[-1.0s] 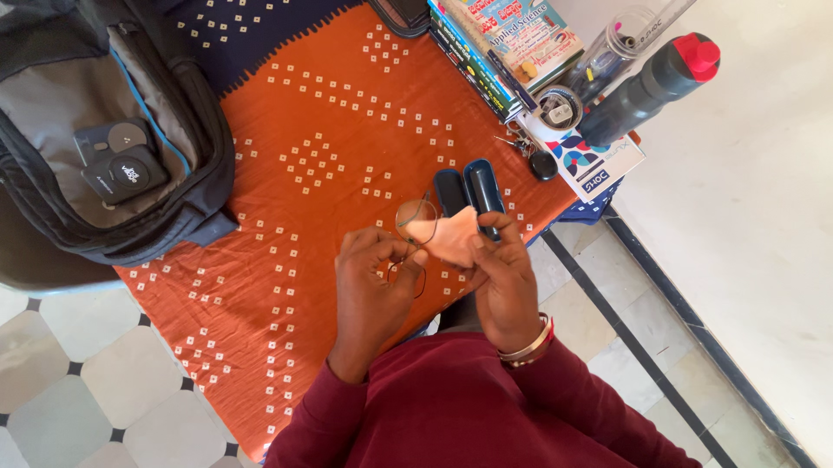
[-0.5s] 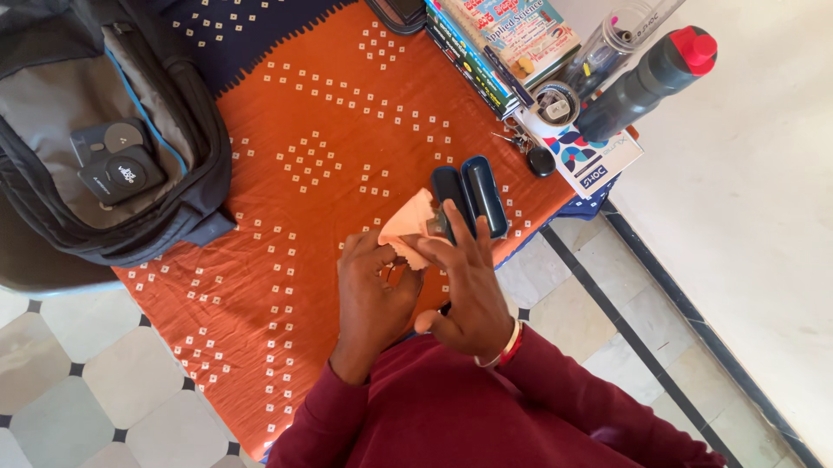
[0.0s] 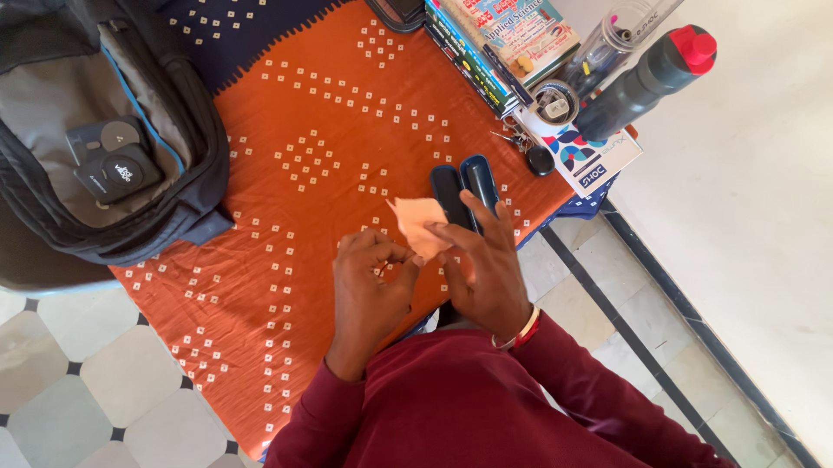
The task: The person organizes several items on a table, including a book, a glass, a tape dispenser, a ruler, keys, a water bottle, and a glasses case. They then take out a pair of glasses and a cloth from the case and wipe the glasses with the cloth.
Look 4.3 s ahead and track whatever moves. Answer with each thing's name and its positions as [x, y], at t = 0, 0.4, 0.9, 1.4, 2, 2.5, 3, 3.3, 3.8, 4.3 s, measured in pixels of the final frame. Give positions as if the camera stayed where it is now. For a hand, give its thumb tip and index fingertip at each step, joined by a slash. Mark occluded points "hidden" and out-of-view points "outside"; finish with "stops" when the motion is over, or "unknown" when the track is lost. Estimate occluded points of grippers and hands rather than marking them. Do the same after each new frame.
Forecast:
peach cleaning cloth: [422, 226] [438, 234] [472, 232] [414, 282] [418, 278] [420, 280] [432, 274] [422, 293] [436, 290] [441, 289]
left hand: [417, 259]/[409, 262] [423, 258]/[414, 263] [407, 249]/[411, 253] [409, 251]/[416, 254] [408, 250]/[416, 251] [412, 252]/[420, 259] [414, 250]/[419, 254] [412, 252]/[418, 253] [420, 260]/[424, 261] [429, 264]/[434, 271]
right hand: [445, 253]/[442, 227] [454, 242]/[449, 232] [484, 227]/[478, 221] [417, 275]/[424, 262] [419, 278]/[437, 242] [411, 279]/[433, 241] [436, 261]/[441, 240] [421, 298]/[435, 239] [430, 286]/[434, 246] [443, 283]/[445, 244]

